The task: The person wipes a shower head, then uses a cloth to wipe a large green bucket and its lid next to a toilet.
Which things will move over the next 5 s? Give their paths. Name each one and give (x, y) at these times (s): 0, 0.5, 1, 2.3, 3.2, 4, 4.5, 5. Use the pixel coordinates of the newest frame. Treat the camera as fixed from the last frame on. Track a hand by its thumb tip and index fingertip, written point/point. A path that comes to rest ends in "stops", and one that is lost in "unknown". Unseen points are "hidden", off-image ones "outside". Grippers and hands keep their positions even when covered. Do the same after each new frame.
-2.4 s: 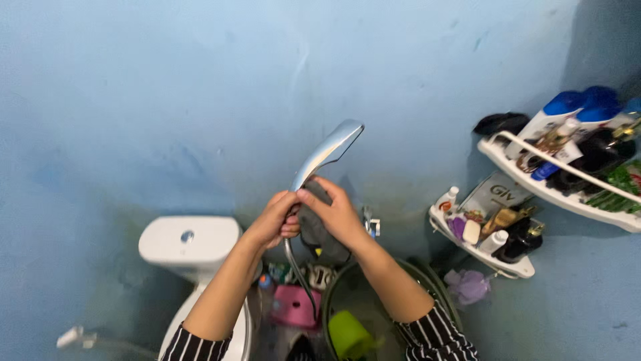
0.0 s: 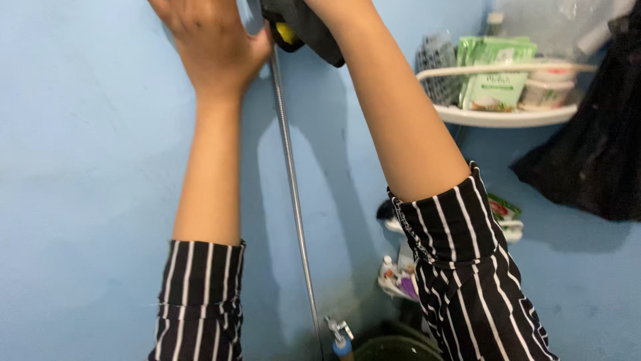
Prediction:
grey and yellow cloth: hidden (327, 282) outside outside outside outside outside outside

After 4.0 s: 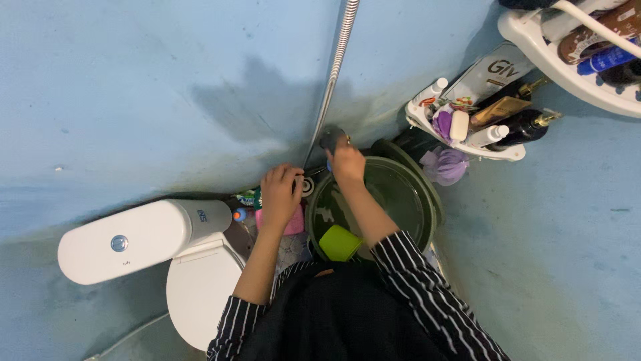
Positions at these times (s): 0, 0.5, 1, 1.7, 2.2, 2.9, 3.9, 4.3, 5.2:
grey and yellow cloth: (333, 140) (335, 145) (339, 155) (338, 148) (338, 152) (346, 151) (341, 130) (353, 137) (351, 137)
left hand: (302, 179)/(300, 172) (313, 176)/(311, 169) (314, 177)/(313, 172) (318, 181)/(318, 177) (320, 180)/(320, 176) (316, 181)/(314, 177) (344, 148)/(343, 129) (350, 155)/(340, 139) (353, 150)/(349, 127)
right hand: (328, 151)/(345, 142) (328, 153)/(344, 150) (331, 161)/(347, 160) (331, 155)/(344, 159) (333, 161)/(346, 164) (343, 164)/(346, 143) (342, 139)/(346, 124) (365, 172)/(366, 152) (400, 178)/(396, 161)

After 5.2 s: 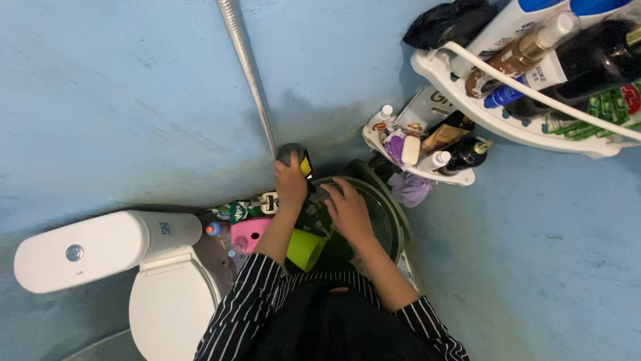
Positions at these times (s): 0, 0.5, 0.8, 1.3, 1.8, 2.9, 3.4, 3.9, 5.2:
grey and yellow cloth: (294, 158) (298, 156) (297, 157) (297, 158) (298, 161) (298, 154) (294, 170) (312, 188) (317, 249)
left hand: (297, 171)/(292, 149) (305, 173)/(296, 149) (303, 170)/(295, 148) (299, 166)/(296, 147) (300, 178)/(297, 156) (301, 161)/(297, 144) (289, 178)/(288, 162) (303, 194)/(299, 174) (291, 247)/(286, 232)
right hand: (326, 200)/(323, 185) (320, 191)/(315, 172) (321, 195)/(316, 177) (332, 202)/(328, 185) (329, 213)/(324, 196) (343, 232)/(339, 217) (350, 237)/(346, 222) (346, 244)/(344, 229) (328, 235)/(338, 241)

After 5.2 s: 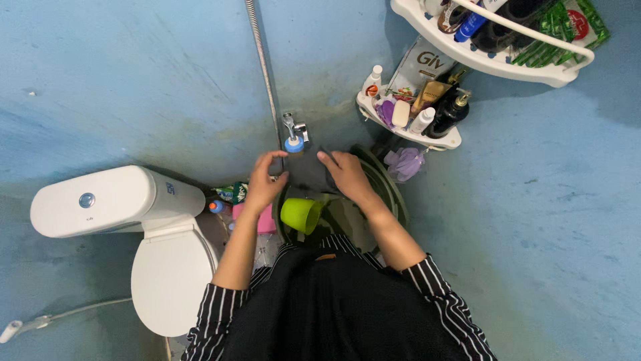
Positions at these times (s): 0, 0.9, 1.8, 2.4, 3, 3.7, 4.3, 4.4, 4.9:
grey and yellow cloth: (311, 171) (322, 149) (297, 119) (292, 118) (297, 122) (296, 113) (294, 112) (283, 98) (284, 136)
left hand: (287, 173)/(284, 159) (308, 160)/(319, 156) (257, 152)/(263, 146) (262, 152)/(268, 146) (255, 153)/(262, 149) (253, 155)/(260, 150) (244, 163)/(250, 155) (244, 166)/(250, 157) (256, 168)/(261, 158)
right hand: (321, 155)/(331, 166) (319, 150)/(323, 141) (297, 127)/(307, 110) (289, 120)/(301, 112) (301, 114)/(306, 114) (296, 110)/(301, 107) (290, 113)/(297, 106) (277, 113)/(282, 97) (278, 150)/(284, 130)

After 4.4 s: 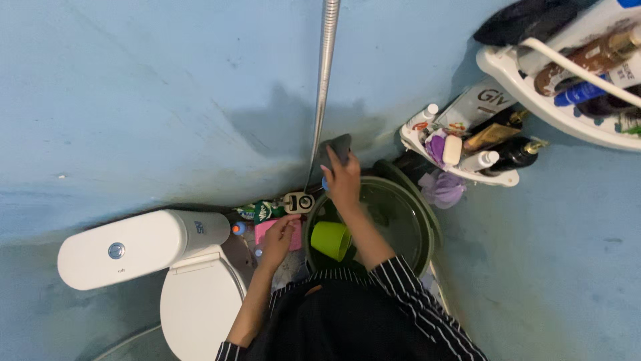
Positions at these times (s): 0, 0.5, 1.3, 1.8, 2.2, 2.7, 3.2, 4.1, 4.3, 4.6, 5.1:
grey and yellow cloth: (335, 151) (346, 207) outside outside outside outside outside (382, 336) (382, 337) (404, 350) (398, 331)
lime green water dipper: (330, 239) (330, 239) (330, 239) (330, 239) (330, 239) (330, 239) (330, 239) (358, 255) (366, 265) stops
left hand: (292, 227)/(298, 216) (312, 239)/(316, 226) outside outside outside outside (321, 359)/(323, 348) (361, 286)/(363, 274) (361, 300)/(363, 291) stops
right hand: (329, 168)/(334, 150) (339, 224)/(346, 202) outside outside outside outside outside (379, 331)/(384, 333) (380, 332)/(386, 334) (398, 345)/(404, 342) (382, 334)/(383, 330)

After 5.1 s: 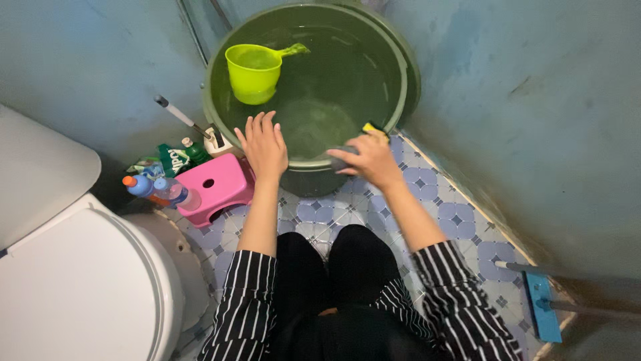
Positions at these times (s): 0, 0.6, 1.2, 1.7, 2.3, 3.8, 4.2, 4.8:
grey and yellow cloth: (355, 150) (342, 163) (338, 162) (327, 155) (362, 131) (280, 153) (228, 145) (193, 130)
left hand: (277, 127)/(271, 113) (278, 127)/(274, 114) (277, 128)/(276, 115) (282, 123)/(277, 109) (281, 126)/(272, 108) (292, 169)/(271, 165) (247, 147)/(210, 144) (202, 107)/(183, 101)
right hand: (338, 175)/(327, 153) (333, 175)/(330, 154) (334, 167)/(320, 153) (301, 167)/(317, 149) (335, 143)/(351, 134) (294, 148)/(276, 133) (270, 128)/(260, 116) (274, 123)/(267, 118)

